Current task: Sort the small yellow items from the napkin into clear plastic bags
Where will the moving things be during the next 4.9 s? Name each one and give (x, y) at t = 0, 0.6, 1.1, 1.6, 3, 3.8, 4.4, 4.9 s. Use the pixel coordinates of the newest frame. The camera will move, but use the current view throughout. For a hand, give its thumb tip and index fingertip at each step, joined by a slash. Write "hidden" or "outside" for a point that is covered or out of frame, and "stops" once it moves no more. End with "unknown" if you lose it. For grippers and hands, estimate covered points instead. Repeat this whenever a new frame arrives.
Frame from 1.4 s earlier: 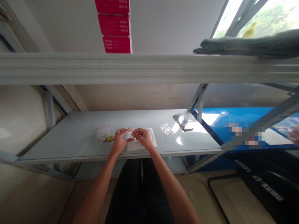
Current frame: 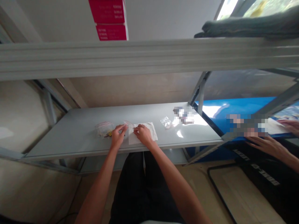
small clear zip bag: (125, 130) (129, 131) (128, 131) (127, 132) (129, 135) (127, 136) (128, 136) (126, 135)
right hand: (135, 132)/(134, 133) (134, 128)/(134, 127) (134, 127)/(132, 131) (134, 128)/(132, 130) (137, 127)/(136, 129) (136, 129)/(134, 131) (133, 131)/(132, 132) (131, 134)/(131, 135)

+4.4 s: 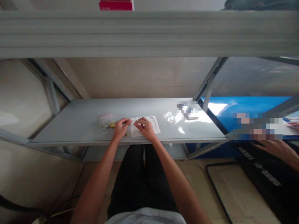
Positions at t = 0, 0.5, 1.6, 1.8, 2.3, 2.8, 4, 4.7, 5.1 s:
small yellow item: hidden hidden hidden hidden hidden (140, 122) (134, 125) (134, 133) (135, 134)
left hand: (131, 120)/(131, 122) (129, 119)/(130, 121) (130, 120)/(130, 122) (131, 121)/(131, 122) (131, 121)/(131, 122) (125, 117)/(125, 119) (131, 122)/(131, 123) (129, 119)/(132, 123) (131, 123)/(131, 124)
right hand: (135, 123)/(134, 125) (133, 126)/(133, 127) (140, 122)/(139, 122) (139, 121)/(137, 122) (136, 125)/(134, 126) (145, 121)/(141, 118) (135, 125)/(133, 126) (140, 122)/(139, 120) (136, 123)/(138, 125)

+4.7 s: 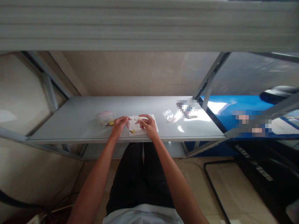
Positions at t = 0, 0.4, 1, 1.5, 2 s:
right hand: (139, 120)/(139, 118) (135, 121)/(137, 123) (133, 121)/(133, 123) stops

